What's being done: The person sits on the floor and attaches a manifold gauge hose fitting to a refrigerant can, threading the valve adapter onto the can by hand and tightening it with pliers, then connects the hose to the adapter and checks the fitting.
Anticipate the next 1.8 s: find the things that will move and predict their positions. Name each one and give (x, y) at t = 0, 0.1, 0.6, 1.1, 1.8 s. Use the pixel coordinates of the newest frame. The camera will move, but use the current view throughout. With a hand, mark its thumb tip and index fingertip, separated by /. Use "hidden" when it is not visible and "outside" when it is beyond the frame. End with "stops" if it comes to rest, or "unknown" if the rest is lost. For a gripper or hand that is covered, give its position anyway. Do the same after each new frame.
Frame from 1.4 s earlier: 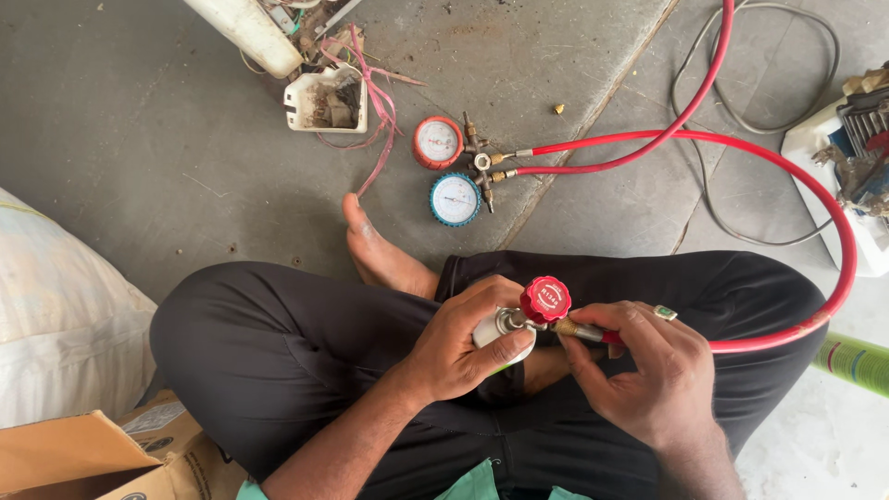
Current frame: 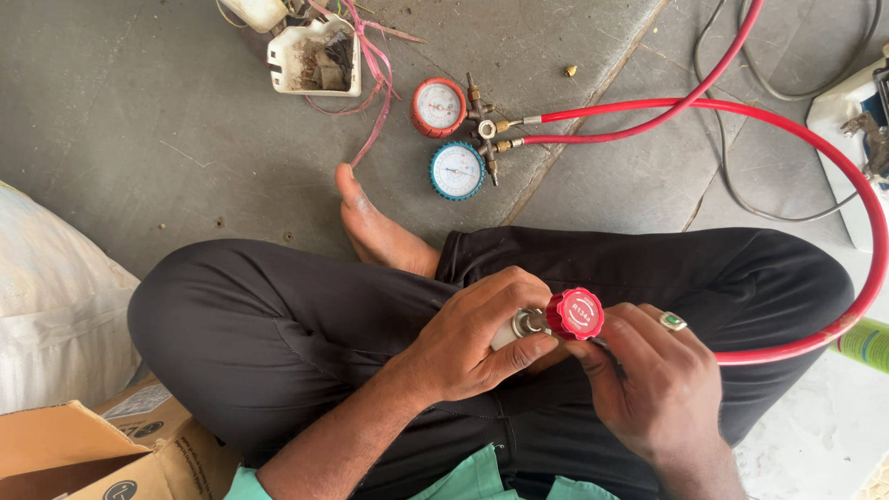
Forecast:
white and green refrigerant can: (513, 332) (513, 333) (522, 339) (525, 335) (517, 311)
valve adapter with red knob: (571, 315) (575, 319) (590, 331) (597, 331) (604, 372)
long red charging hose: (831, 153) (830, 154) (815, 151) (812, 146) (811, 157)
left hand: (556, 351)/(553, 308) (558, 352)/(557, 311) (555, 372)/(560, 317) (557, 375)/(563, 312) (476, 284)/(454, 325)
right hand: (568, 339)/(588, 326) (565, 343)/(590, 322) (566, 355)/(590, 329) (570, 353)/(600, 325) (586, 371)/(581, 346)

